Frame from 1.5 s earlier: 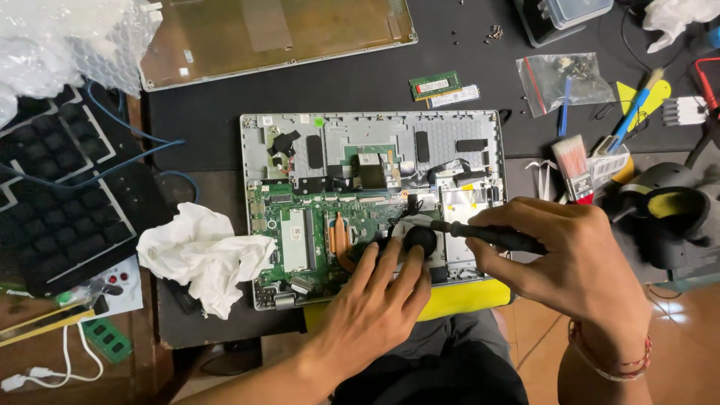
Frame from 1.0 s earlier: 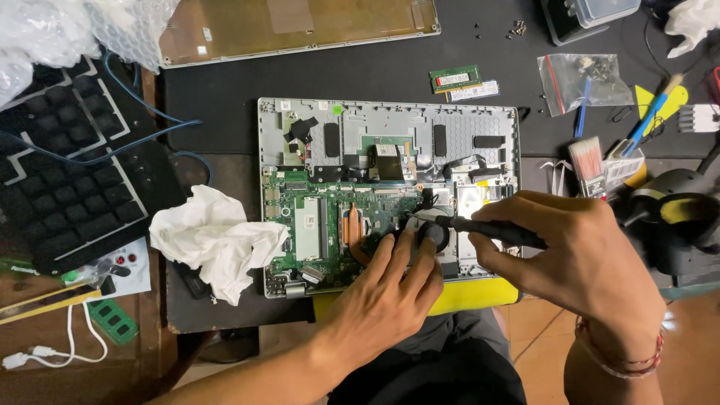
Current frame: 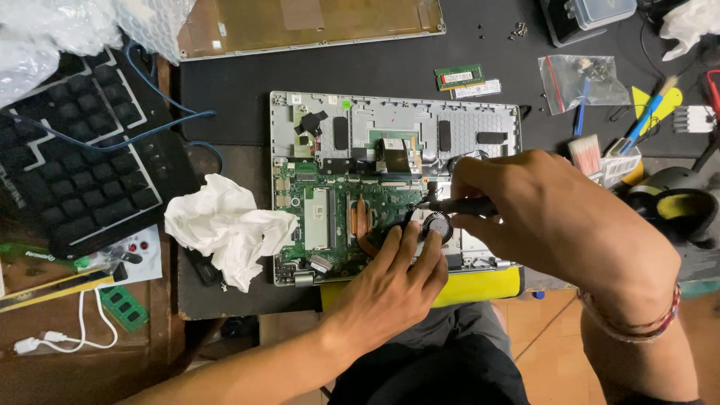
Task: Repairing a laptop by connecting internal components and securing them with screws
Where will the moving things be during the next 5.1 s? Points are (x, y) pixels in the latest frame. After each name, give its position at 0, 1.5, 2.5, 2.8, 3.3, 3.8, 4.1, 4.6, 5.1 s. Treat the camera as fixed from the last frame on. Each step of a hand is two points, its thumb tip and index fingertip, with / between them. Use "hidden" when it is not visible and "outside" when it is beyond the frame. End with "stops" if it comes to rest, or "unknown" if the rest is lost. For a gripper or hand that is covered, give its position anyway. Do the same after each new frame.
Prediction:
black precision screwdriver: (464, 206) (466, 203) (462, 206) (454, 209) (429, 205) (430, 204) (430, 204) (429, 205) (424, 206)
left hand: (432, 274)/(437, 251) (430, 272)/(433, 252) (416, 277)/(433, 250) (417, 278)/(433, 250) (417, 274)/(432, 250) (416, 272)/(430, 249) (416, 276)/(431, 250) (417, 276)/(432, 249) (425, 273)/(431, 253)
right hand: (459, 215)/(478, 209) (449, 206)/(507, 218) (445, 206)/(501, 225) (507, 216)/(477, 207) (474, 191)/(459, 200) (481, 194)/(468, 204) (430, 222)/(469, 206) (438, 220)/(461, 211) (426, 199)/(455, 194)

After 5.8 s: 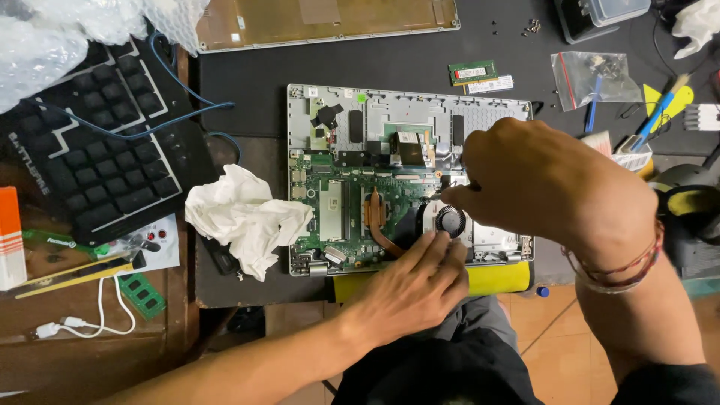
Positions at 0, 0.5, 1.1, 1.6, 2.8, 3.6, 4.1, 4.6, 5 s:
black precision screwdriver: (464, 190) (514, 198) (486, 194) (471, 198) (481, 191) (488, 208) (496, 211) (553, 227) (579, 220)
left hand: (450, 278)/(455, 266) (445, 277)/(426, 199) (420, 254)/(427, 213) (430, 267)/(427, 204) (429, 269)/(427, 200) (426, 218)/(422, 190) (410, 198)/(422, 183) (413, 196)/(423, 194) (468, 183)/(456, 185)
right hand: (447, 200)/(512, 198) (491, 202)/(563, 215) (472, 195)/(535, 215) (489, 193)/(505, 203) (469, 194)/(473, 193) (473, 227)/(472, 188) (494, 222)/(487, 202) (545, 246)/(547, 222) (571, 233)/(578, 216)

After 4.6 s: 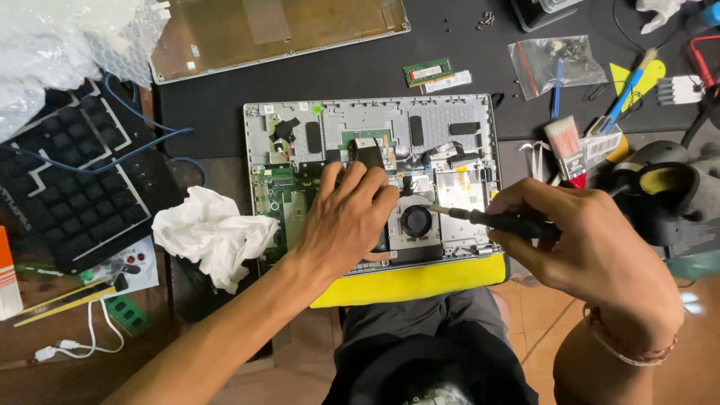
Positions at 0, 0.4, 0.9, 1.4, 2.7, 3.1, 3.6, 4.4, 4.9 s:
black precision screwdriver: (501, 222) (529, 212) (568, 148) (572, 135) (550, 273) (541, 286) (530, 281) (465, 212) (445, 205)
tiny screw: hidden hidden hidden (532, 74) (475, 239) (456, 252) (444, 253) (398, 198) (387, 198)
left hand: (374, 201)/(381, 198) (420, 184)/(406, 187) (529, 89)/(516, 89) (523, 89)/(530, 86) (469, 239)/(469, 240) (452, 253)/(448, 252) (440, 259)/(439, 248) (395, 241)/(386, 223) (388, 247)/(389, 208)
right hand: (494, 241)/(496, 217) (522, 225)/(528, 208) (565, 157)/(572, 145) (568, 146)/(576, 136) (547, 286)/(554, 278) (538, 295)/(545, 289) (526, 290)/(529, 285) (463, 224)/(459, 211) (445, 213)/(441, 203)

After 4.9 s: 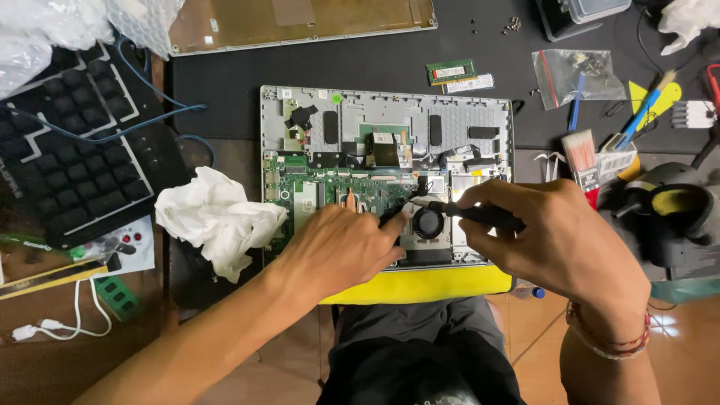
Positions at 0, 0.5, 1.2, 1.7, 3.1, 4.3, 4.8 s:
black precision screwdriver: (470, 213) (449, 203) (435, 196) (431, 193) (428, 199) (423, 196) (491, 203)
tiny screw: (408, 200) (402, 202) (398, 202) (396, 201) (396, 203) (395, 205) hidden
left hand: (400, 251)/(404, 211) (397, 253)/(403, 208) (396, 250)/(402, 209) (390, 248)/(404, 211) (392, 249)/(402, 211) (381, 231)/(394, 214) (408, 244)/(399, 191)
right hand: (469, 221)/(466, 210) (443, 203)/(458, 211) (420, 198)/(472, 203) (429, 201)/(468, 199) (441, 206)/(458, 200) (429, 201)/(463, 206) (483, 209)/(503, 221)

